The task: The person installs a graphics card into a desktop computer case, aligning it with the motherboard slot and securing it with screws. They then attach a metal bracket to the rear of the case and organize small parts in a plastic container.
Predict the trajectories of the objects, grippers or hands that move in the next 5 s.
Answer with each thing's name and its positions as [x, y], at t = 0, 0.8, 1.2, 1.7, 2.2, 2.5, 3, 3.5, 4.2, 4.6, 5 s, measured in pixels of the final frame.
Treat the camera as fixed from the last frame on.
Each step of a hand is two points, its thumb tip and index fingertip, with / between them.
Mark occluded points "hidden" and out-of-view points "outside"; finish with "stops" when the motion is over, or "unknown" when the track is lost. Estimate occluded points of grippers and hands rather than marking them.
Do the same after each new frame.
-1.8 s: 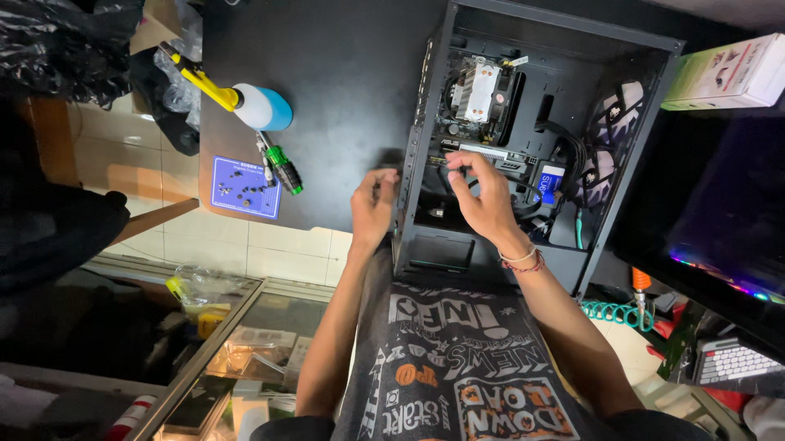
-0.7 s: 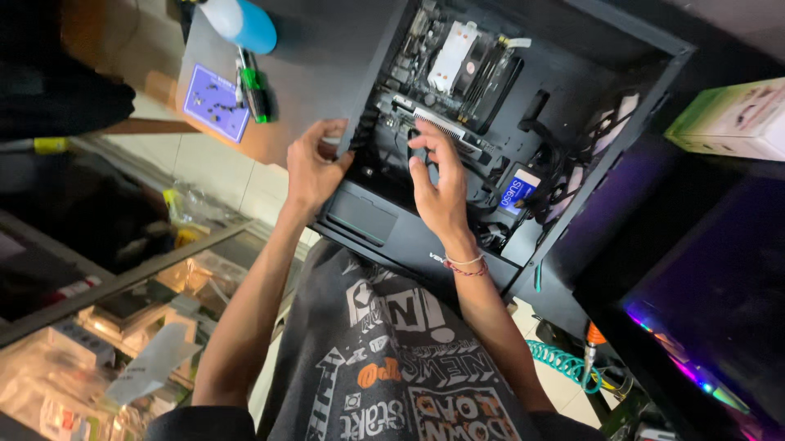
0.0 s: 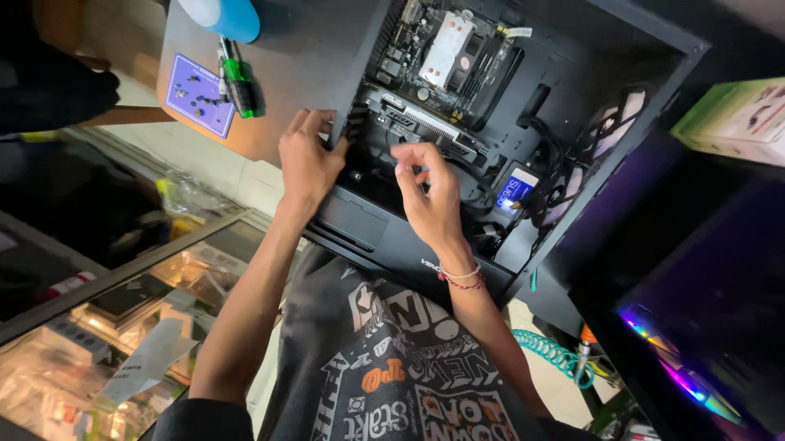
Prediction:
left hand: [342, 136]/[335, 121] [334, 136]/[333, 112] [328, 133]/[335, 96] [332, 125]/[340, 93] [337, 124]/[351, 101] [338, 123]/[350, 100] [332, 115]/[344, 94] [347, 119]/[359, 111] [344, 115]/[349, 105] [341, 118]/[345, 107] [337, 121]/[341, 109]
right hand: [400, 167]/[395, 155] [348, 136]/[359, 128] [350, 138]/[364, 125] [349, 136]/[352, 132] [344, 132]/[347, 129] [350, 131]/[353, 129] [358, 137]/[361, 142] [350, 137]/[360, 134] [353, 120]/[342, 129] [364, 132]/[351, 143] [351, 117]/[339, 129]

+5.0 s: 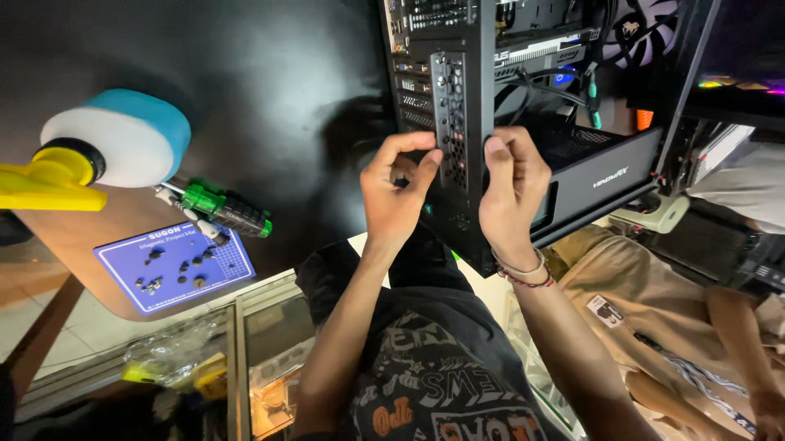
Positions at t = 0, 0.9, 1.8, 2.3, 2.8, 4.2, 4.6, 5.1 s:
green and black screwdriver: [218, 206] [218, 206] [218, 206] [218, 206] [218, 206] [198, 195] [197, 191] [188, 219]
slim silver and black precision screwdriver: [194, 216] [194, 216] [194, 216] [194, 216] [194, 216] [194, 216] [161, 211] [139, 252]
left hand: [438, 152]/[431, 136] [441, 160]/[436, 144] [442, 187]/[444, 178] [319, 301]/[323, 290] [226, 384]/[227, 374] [199, 329]/[200, 319] [198, 319]/[197, 310] [201, 305]/[201, 295]
right hand: [501, 133]/[485, 159] [507, 134]/[495, 145] [535, 189]/[537, 197] [377, 307]/[376, 305] [259, 381]/[257, 383] [191, 253]/[211, 239] [199, 242]/[223, 246] [173, 264]/[213, 277]

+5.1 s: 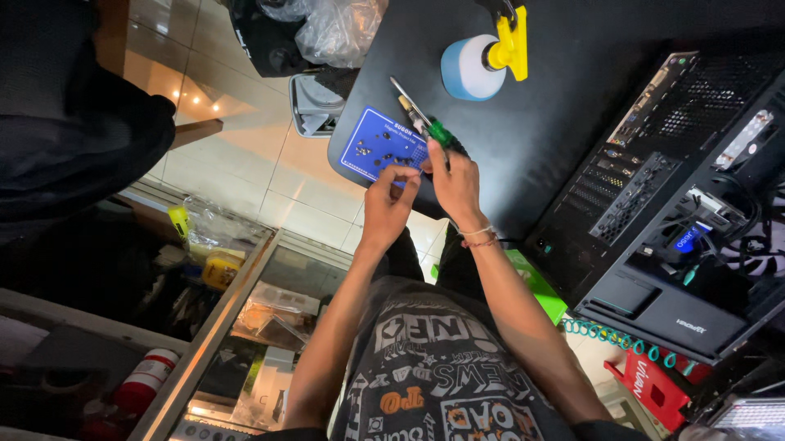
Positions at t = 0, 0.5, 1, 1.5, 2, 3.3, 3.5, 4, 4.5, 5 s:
green and black screwdriver: [438, 131] [420, 130] [422, 125] [448, 135] stops
slim silver and black precision screwdriver: [418, 123] [432, 143] [440, 146] [464, 168] [491, 174] [482, 179] stops
screwdriver bit case with clear lid: hidden hidden hidden hidden hidden outside outside outside outside [621, 14]
left hand: [414, 178]/[416, 173] [420, 151]/[413, 133] [436, 145]/[428, 127] [469, 170]/[460, 157] [488, 187]/[490, 170] outside outside outside outside outside
right hand: [431, 143]/[424, 171] [451, 147]/[459, 175] [458, 142]/[466, 184] [459, 191]/[462, 178] [479, 197]/[484, 191] [687, 30]/[689, 13] outside outside outside [638, 39]/[633, 72]

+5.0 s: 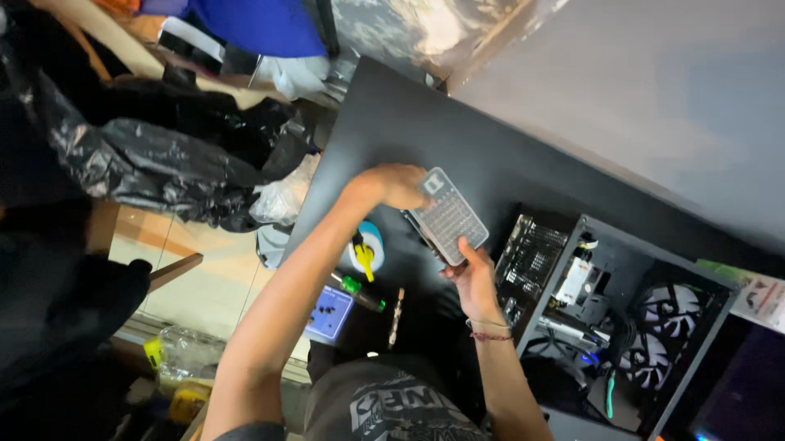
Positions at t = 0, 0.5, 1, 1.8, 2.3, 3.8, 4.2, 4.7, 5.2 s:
spray bottle with yellow nozzle: [364, 250] [365, 253] [397, 227] [441, 156] [445, 155] [445, 155] [445, 155] [445, 155] hidden
screwdriver bit case with clear lid: [446, 217] [434, 273] [452, 277] [482, 231] [403, 268] [398, 255] [396, 252] [408, 237] [409, 240]
left hand: [435, 205]/[427, 181] [369, 294]/[351, 246] [412, 252]/[382, 221] [460, 174]/[426, 141] [382, 268]/[370, 241] [391, 225]/[386, 219] [359, 236]/[369, 224] [372, 261]/[366, 236] [377, 263]/[367, 241]
right hand: [459, 234]/[465, 252] [445, 298]/[448, 304] [457, 303]/[459, 309] [490, 251]/[494, 256] [414, 283]/[444, 272] [403, 279]/[430, 251] [404, 282]/[430, 249] [398, 276]/[400, 274] [395, 275]/[393, 274]

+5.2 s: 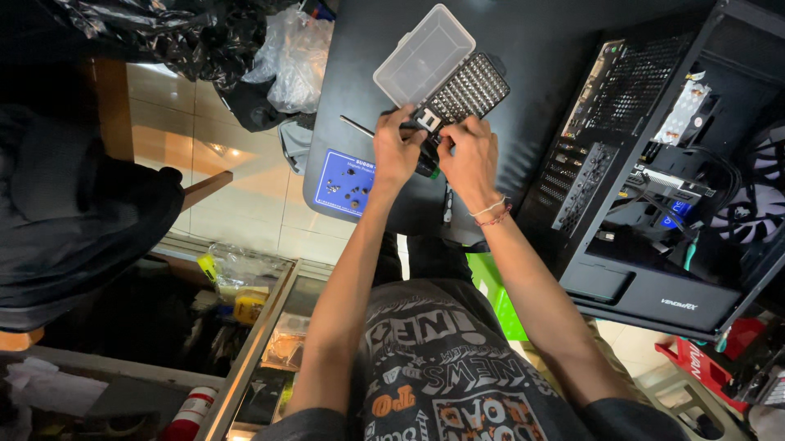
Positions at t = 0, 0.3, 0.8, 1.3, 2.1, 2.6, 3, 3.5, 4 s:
left hand: [422, 131]/[408, 105] [422, 130]/[408, 105] [422, 130]/[408, 105] [423, 132]/[409, 106] [404, 121]/[389, 96] [398, 117]/[376, 92] [463, 162]/[451, 140] [439, 138]/[439, 133] [404, 116]/[396, 104]
right hand: [446, 139]/[444, 138] [443, 145]/[443, 134] [437, 145]/[442, 138] [429, 142]/[441, 144] [452, 141]/[451, 129] [460, 145]/[461, 135] [482, 141]/[466, 132] [474, 153]/[470, 140] [439, 144]/[442, 136]

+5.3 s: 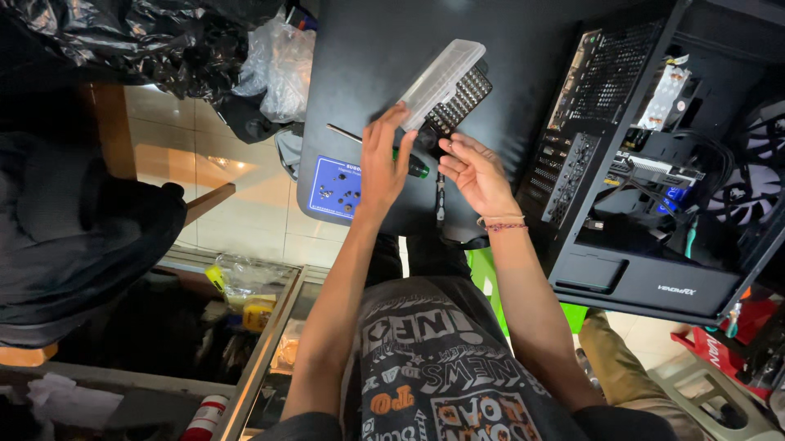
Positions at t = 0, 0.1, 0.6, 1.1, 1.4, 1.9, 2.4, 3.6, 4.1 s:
left hand: [415, 131]/[409, 111] [415, 131]/[410, 113] [401, 124]/[383, 122] [429, 142]/[431, 130] [429, 143]/[430, 135] [426, 154]/[426, 133] [423, 141]/[424, 144] [431, 134]/[440, 135] [436, 135]/[445, 142]
right hand: [457, 148]/[451, 137] [457, 148]/[451, 136] [432, 143]/[438, 132] [439, 145]/[444, 134] [437, 147]/[438, 140] [441, 142]/[444, 135] [447, 143]/[450, 139] [451, 138]/[446, 126] [442, 137]/[441, 129]

